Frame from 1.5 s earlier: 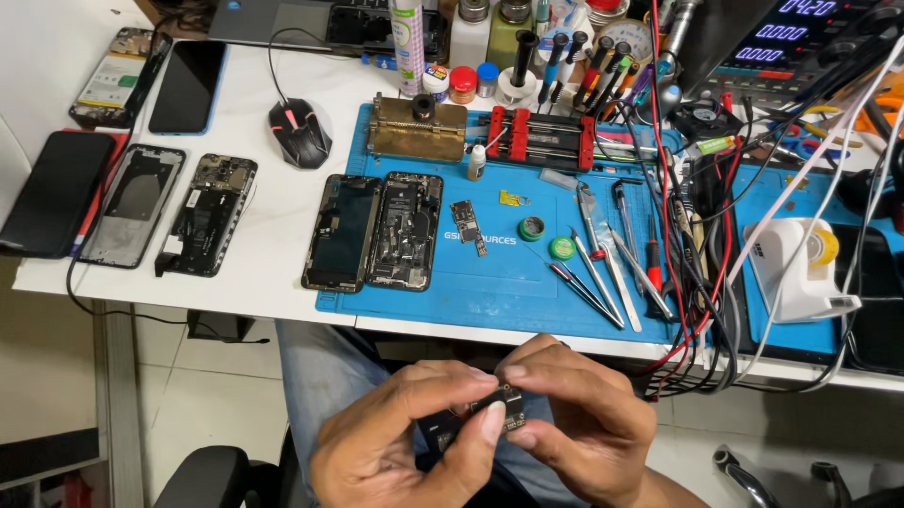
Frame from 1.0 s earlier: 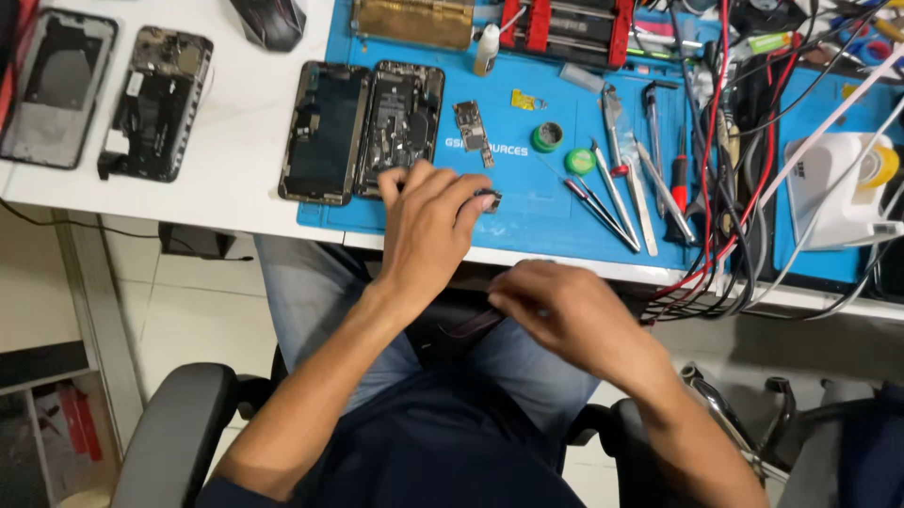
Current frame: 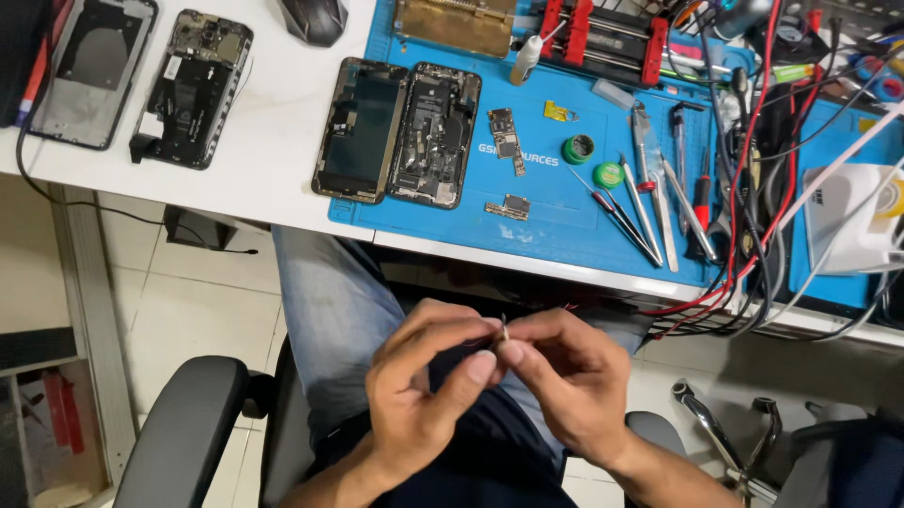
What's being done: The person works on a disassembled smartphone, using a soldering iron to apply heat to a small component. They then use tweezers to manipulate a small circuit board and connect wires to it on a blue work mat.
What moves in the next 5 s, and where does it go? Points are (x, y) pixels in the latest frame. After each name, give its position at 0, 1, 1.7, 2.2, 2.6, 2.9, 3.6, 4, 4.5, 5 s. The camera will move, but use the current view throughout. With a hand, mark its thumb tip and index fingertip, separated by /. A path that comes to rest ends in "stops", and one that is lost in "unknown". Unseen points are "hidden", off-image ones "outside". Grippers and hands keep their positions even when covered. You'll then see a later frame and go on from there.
tiny dark phone component: (504, 330) (569, 437) hidden hidden (500, 253) (499, 252) (499, 242) (504, 242) (502, 239) (502, 233)
silver precision craft knife: (686, 209) (686, 209) (686, 209) (711, 193) (538, 274) (544, 290) (548, 299) (557, 298) (549, 285) (551, 286)
left hand: (486, 354)/(493, 328) (562, 461)/(576, 442) (498, 259)/(508, 263) (502, 253)/(507, 251) (504, 253)/(508, 246) (500, 252)/(505, 249) (498, 247)/(502, 236) (504, 247)/(505, 239) (499, 247)/(500, 233) (504, 241)/(501, 227)
right hand: (508, 349)/(506, 345) (565, 465)/(550, 455) (696, 206)/(696, 196) (710, 196)/(716, 174) (536, 275)/(539, 250) (548, 291)/(549, 266) (552, 301)/(553, 272) (566, 300)/(561, 272) (553, 285)/(551, 262) (558, 287)/(557, 261)

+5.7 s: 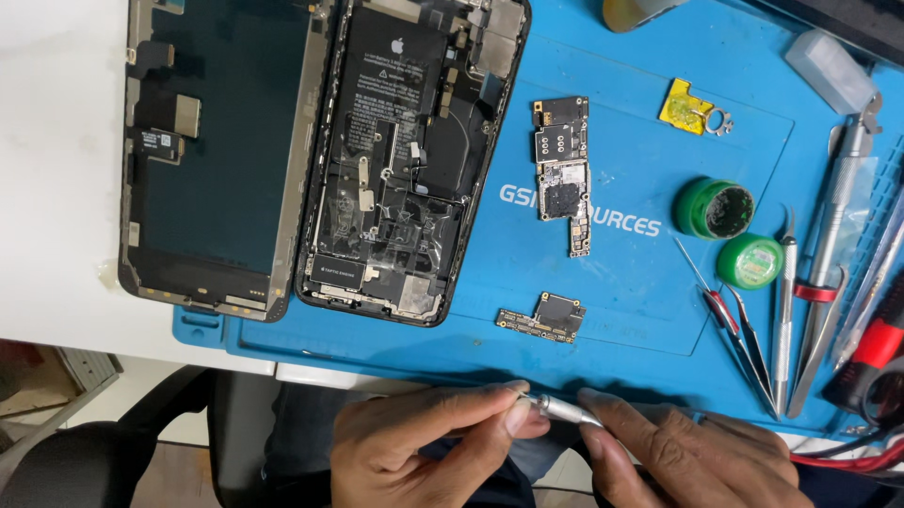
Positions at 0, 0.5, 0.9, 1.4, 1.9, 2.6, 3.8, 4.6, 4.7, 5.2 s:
tiny dark phone component: (524, 397) (525, 398) (522, 400) (526, 400) (524, 398) (522, 404) outside outside outside outside
silver precision craft knife: (585, 416) (584, 415) (586, 418) (591, 412) (589, 417) (591, 398) outside outside outside outside
left hand: (523, 419)/(520, 381) (534, 411)/(524, 397) (530, 414)/(524, 394) (530, 416)/(525, 391) (529, 417)/(523, 392) (524, 415)/(524, 402) outside outside outside outside
right hand: (590, 430)/(598, 390) (599, 421)/(596, 402) (588, 420)/(605, 390) (591, 416)/(602, 396) (584, 422)/(599, 397) (598, 404)/(598, 388) outside outside outside outside

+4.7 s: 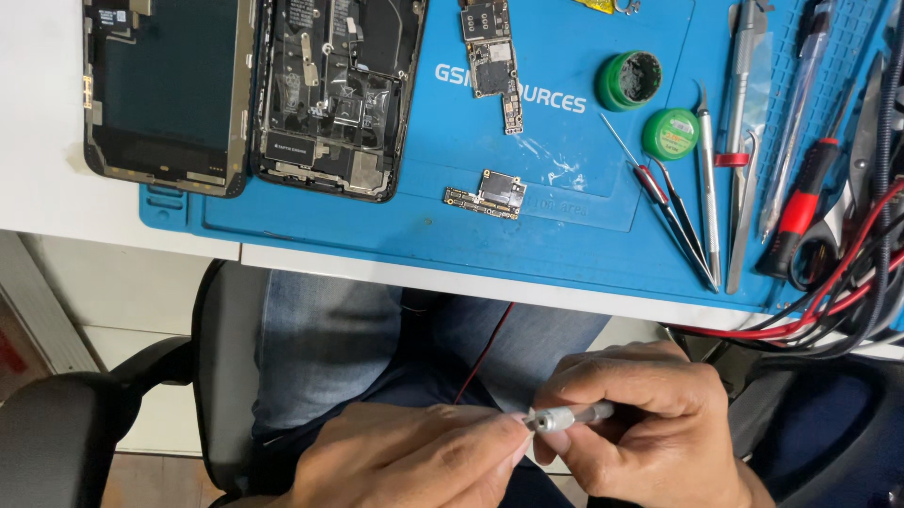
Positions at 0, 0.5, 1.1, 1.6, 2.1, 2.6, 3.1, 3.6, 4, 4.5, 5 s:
tiny dark phone component: (530, 428) (533, 423) (545, 470) outside outside outside (507, 350) (501, 246) (504, 264) (503, 280) (505, 284)
silver precision craft knife: (572, 416) (567, 399) (598, 416) (625, 499) (630, 491) (633, 505) (672, 342) (554, 291) (587, 305) (575, 336) (572, 340)
left hand: (498, 422)/(513, 434) (493, 421)/(526, 420) outside/(544, 458) outside outside/(528, 505) outside (483, 346)/(494, 349) (491, 263)/(500, 250) (511, 286)/(495, 276) (510, 295)/(489, 313) (510, 286)/(499, 311)
right hand: (536, 430)/(543, 422) (532, 416)/(547, 439) (565, 464)/(540, 471) outside outside/(556, 496) outside/(551, 506) (675, 364)/(628, 294) (616, 307)/(576, 264) (548, 321)/(570, 265) (537, 319)/(571, 336) (538, 331)/(573, 346)

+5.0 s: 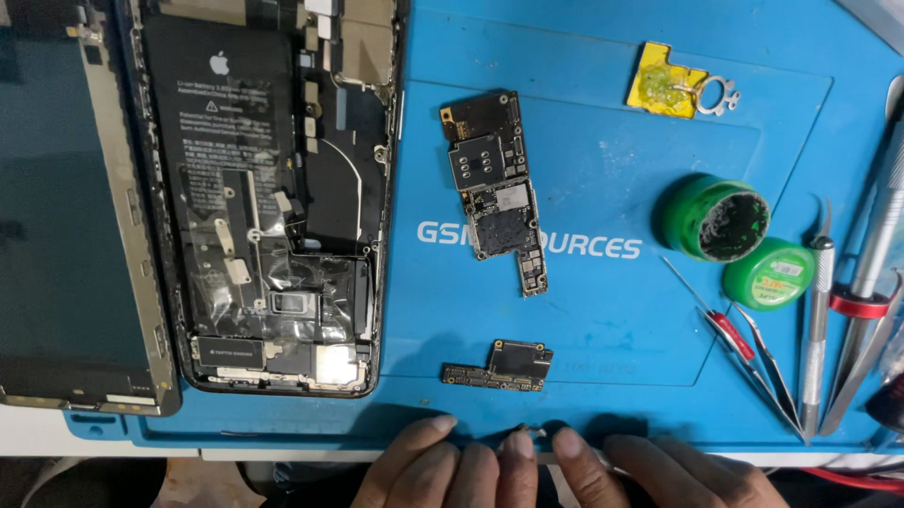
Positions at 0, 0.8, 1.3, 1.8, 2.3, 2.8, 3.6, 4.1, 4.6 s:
tiny dark phone component: (523, 429) (523, 426) (525, 424) (522, 436) (522, 439) (536, 465) (543, 462) stops
silver precision craft knife: (605, 459) (608, 463) (601, 454) (606, 470) (612, 478) (629, 501) (636, 497) (634, 490) (630, 490)
left hand: (528, 442)/(516, 463) (533, 441)/(506, 476) (532, 458)/(522, 450) (522, 483)/(527, 457) (514, 490)/(526, 453) outside/(536, 480) outside/(543, 476) outside/(542, 472) outside/(540, 473)
right hand: (565, 447)/(606, 461) (561, 454)/(590, 450) (558, 433)/(600, 445) (611, 474)/(554, 420) outside/(549, 437) outside/(563, 456) outside/(566, 454) (609, 498)/(568, 448) (613, 504)/(567, 449)

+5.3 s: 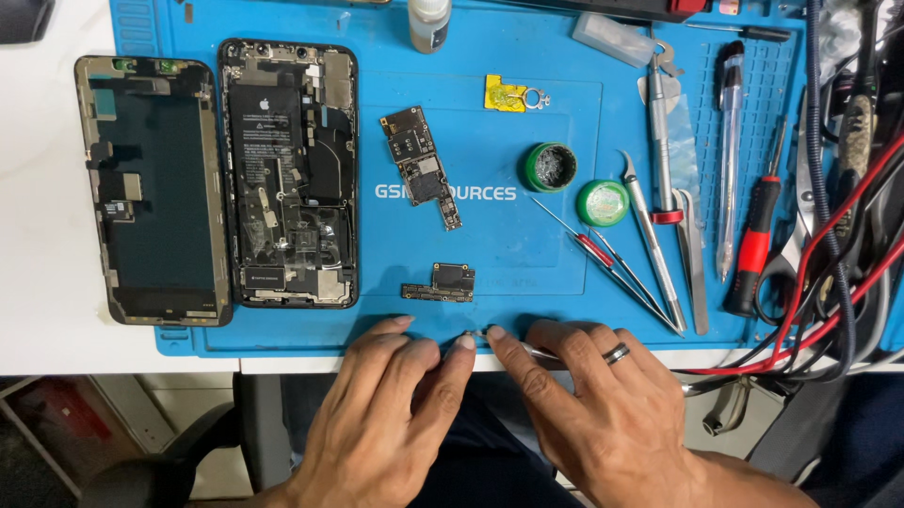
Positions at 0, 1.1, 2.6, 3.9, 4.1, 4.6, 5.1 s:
tiny dark phone component: (470, 333) (468, 333) (469, 333) (471, 335) (471, 335) (458, 438) outside
silver precision craft knife: (538, 353) (536, 353) (537, 353) (546, 350) (546, 350) (584, 455) outside
left hand: (451, 378)/(470, 342) (451, 377)/(470, 342) (452, 374)/(470, 344) (453, 372)/(473, 342) (453, 374)/(473, 343) (438, 445)/(448, 393) outside
right hand: (519, 361)/(490, 330) (521, 369)/(490, 330) (521, 363)/(489, 332) (522, 367)/(489, 330) (525, 364)/(490, 330) (608, 468)/(589, 430) outside

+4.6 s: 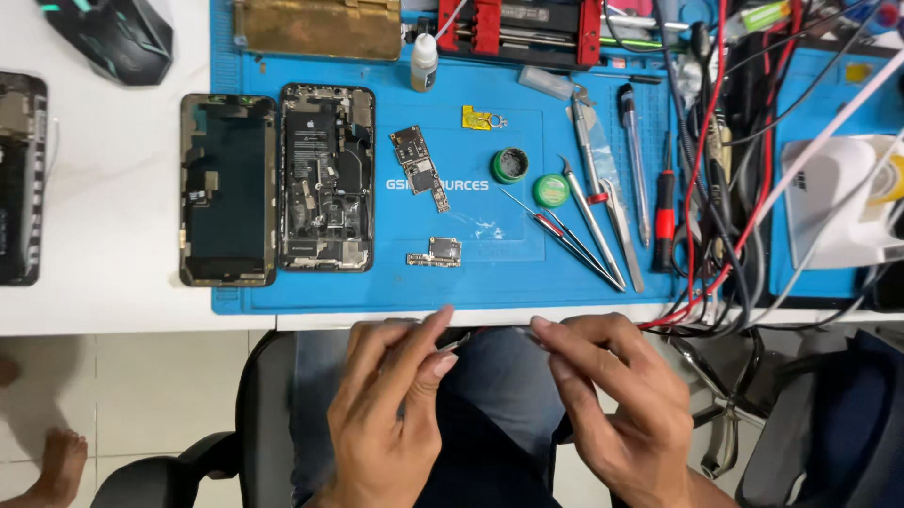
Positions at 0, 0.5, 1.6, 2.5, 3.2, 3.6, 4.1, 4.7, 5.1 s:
tiny dark phone component: (453, 343) outside outside outside outside outside outside outside outside
silver precision craft knife: (544, 343) outside outside outside outside outside outside outside outside
left hand: (438, 351)/(445, 308) outside outside outside outside outside outside outside outside
right hand: (562, 353)/(544, 321) outside outside outside outside outside outside outside outside

